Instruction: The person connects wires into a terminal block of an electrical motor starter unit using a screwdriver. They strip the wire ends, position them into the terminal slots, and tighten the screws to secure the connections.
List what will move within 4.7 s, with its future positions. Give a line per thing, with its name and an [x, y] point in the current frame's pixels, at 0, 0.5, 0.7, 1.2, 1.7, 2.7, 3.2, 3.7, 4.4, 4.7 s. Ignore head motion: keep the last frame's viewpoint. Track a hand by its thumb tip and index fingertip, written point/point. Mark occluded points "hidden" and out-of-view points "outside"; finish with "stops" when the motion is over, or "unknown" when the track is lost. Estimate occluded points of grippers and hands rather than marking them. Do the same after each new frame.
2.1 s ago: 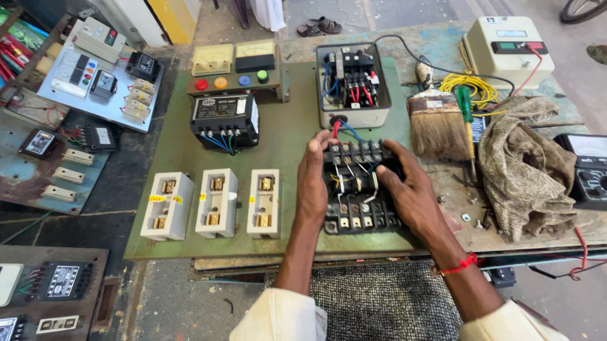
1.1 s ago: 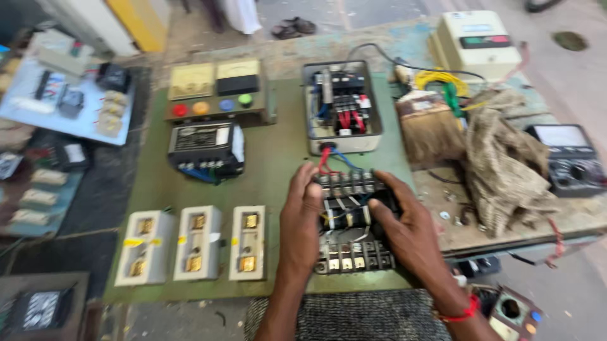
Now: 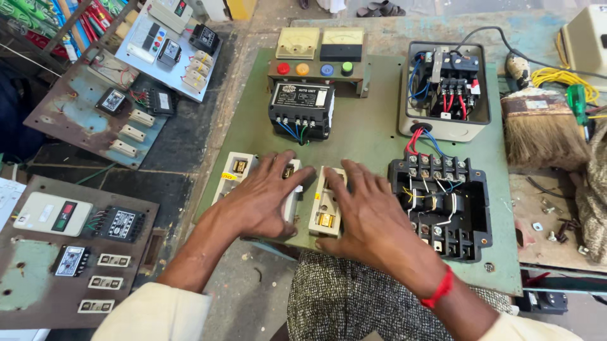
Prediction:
green-handled screwdriver: [581, 117] [581, 117] [581, 117] [581, 117] [581, 117] [581, 117] [581, 117] [567, 92] outside outside
dirty beige cloth rag: [596, 189] [596, 189] [596, 189] [596, 189] [596, 189] outside outside stops
left hand: [287, 234]/[311, 165] [282, 226]/[304, 175] [289, 237]/[310, 183] [292, 230]/[309, 177] [467, 262]/[486, 190] [511, 253]/[502, 181] [546, 220]/[511, 169] [524, 208]/[508, 169] [514, 190]/[512, 165] [422, 188]/[436, 170]
right hand: [323, 244]/[327, 165] [326, 238]/[319, 158] [335, 249]/[323, 167] [328, 238]/[325, 165] [554, 212]/[554, 192] [532, 186]/[539, 180] [585, 166]/[583, 154] [569, 92]/[581, 97] outside outside

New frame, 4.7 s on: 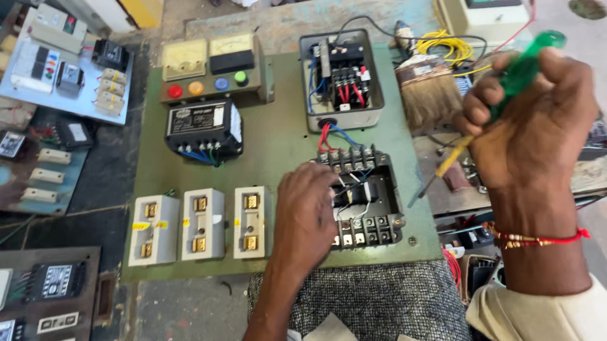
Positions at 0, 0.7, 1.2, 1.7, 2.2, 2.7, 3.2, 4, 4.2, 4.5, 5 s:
green-handled screwdriver: [484, 121] [453, 164] [442, 173] [433, 180] [430, 190] [446, 184] [462, 138] [435, 145] stops
small metal screw with washer: hidden hidden hidden hidden hidden hidden hidden hidden hidden [442, 156] [442, 176]
left hand: [328, 198]/[336, 177] [321, 213]/[327, 198] [331, 249]/[340, 218] [351, 261]/[352, 223] [356, 257]/[350, 223] [364, 257]/[358, 217] [432, 240]/[421, 194] [459, 215]/[434, 175] [458, 216]/[435, 177] [440, 192]/[438, 163] [443, 180]/[442, 164]
right hand: [559, 61]/[506, 78] [546, 129]/[479, 149] [535, 144]/[466, 154] [521, 146]/[457, 151] [482, 156]/[459, 154] [493, 145]/[470, 147] [446, 106]/[446, 109] [451, 159]/[447, 142] [446, 161]/[440, 149] [450, 166]/[447, 150] [442, 185]/[446, 171]

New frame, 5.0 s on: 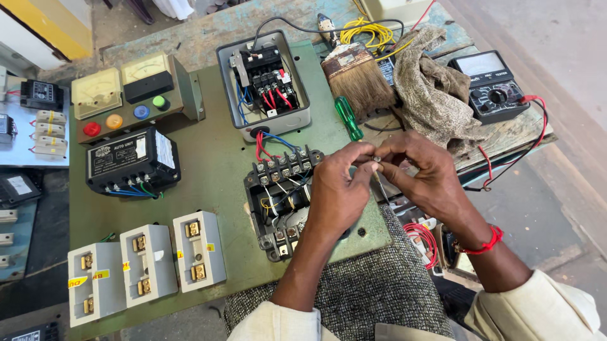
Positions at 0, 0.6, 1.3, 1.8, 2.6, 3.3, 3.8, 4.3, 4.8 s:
dirty beige cloth rag: [432, 93] [432, 93] [424, 76] [441, 109] stops
small metal screw with washer: [376, 160] [376, 160] [386, 150] hidden hidden [388, 184] [373, 199] [346, 233] [323, 275]
left hand: [376, 165]/[372, 148] [375, 166]/[375, 156] [391, 158]/[384, 151] [396, 162]/[384, 145] [396, 155]/[406, 143] [384, 192]/[385, 177] [364, 203]/[368, 191] [340, 248]/[338, 231] [316, 289]/[317, 267]
right hand: [378, 168]/[378, 154] [415, 142]/[417, 122] [428, 125]/[419, 109] [424, 171]/[422, 156] [426, 161]/[418, 157] [400, 182]/[389, 182] [387, 197]/[377, 193] [362, 231]/[354, 227] [336, 275]/[328, 274]

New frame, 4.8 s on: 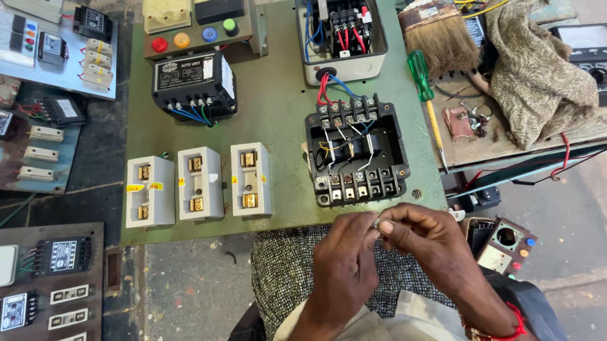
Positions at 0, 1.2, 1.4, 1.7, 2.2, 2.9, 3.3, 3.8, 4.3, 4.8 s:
small metal screw with washer: [377, 224] [371, 215] [373, 215] [371, 213] [369, 199] hidden hidden hidden [367, 193] [365, 195]
left hand: [370, 232]/[376, 212] [367, 221]/[373, 208] [368, 221]/[373, 210] [369, 218]/[372, 211] [359, 218]/[365, 199] [361, 206]/[358, 192] [368, 202]/[363, 189] [368, 205]/[365, 188] [365, 201]/[363, 182] [366, 202]/[362, 184]
right hand: [387, 227]/[377, 226] [381, 225]/[375, 214] [381, 226]/[379, 212] [383, 225]/[384, 203] [379, 212]/[375, 192] [378, 210]/[369, 192] [389, 202]/[381, 180] [404, 188]/[403, 170] [387, 207]/[385, 184] [379, 205]/[372, 188]

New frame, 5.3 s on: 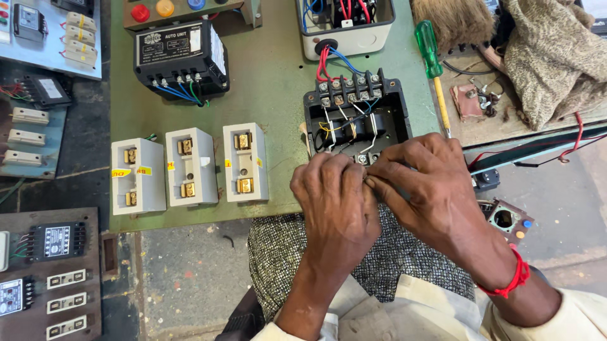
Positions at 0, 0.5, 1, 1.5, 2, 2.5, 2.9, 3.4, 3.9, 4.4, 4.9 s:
green-handled screwdriver: [435, 76] [435, 76] [435, 76] [435, 76] [435, 76] [436, 70] [448, 63] [483, 77] [451, 97] [446, 103] [433, 105]
right hand: [378, 186]/[374, 170] [378, 180]/[373, 162] [381, 186]/[371, 166] [379, 185]/[373, 169] [377, 184]/[374, 167] [449, 100]/[457, 83] [455, 92]/[458, 93] [431, 116]/[437, 103] [409, 138]/[412, 123] [405, 142]/[409, 127] [388, 150]/[408, 124]

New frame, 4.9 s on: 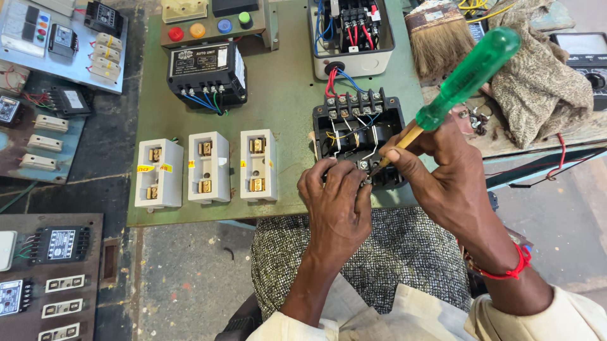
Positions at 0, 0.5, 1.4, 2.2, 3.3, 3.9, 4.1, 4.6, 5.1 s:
green-handled screwdriver: [429, 118] [433, 123] [443, 123] [429, 125] [411, 120] [414, 130] [415, 122] [412, 131] [409, 119]
left hand: [367, 188]/[362, 173] [367, 187]/[362, 174] [367, 188]/[363, 173] [366, 188]/[361, 171] [366, 189]/[361, 170] [366, 189]/[362, 169] [367, 188]/[362, 169] [364, 190]/[361, 169] [361, 193]/[359, 155]
right hand: [390, 155]/[407, 133] [393, 152]/[414, 133] [392, 149]/[420, 132] [379, 156]/[392, 144] [376, 159]/[385, 140] [375, 162]/[384, 152] [374, 161]/[376, 147] [373, 164]/[379, 155] [373, 159]/[380, 149]

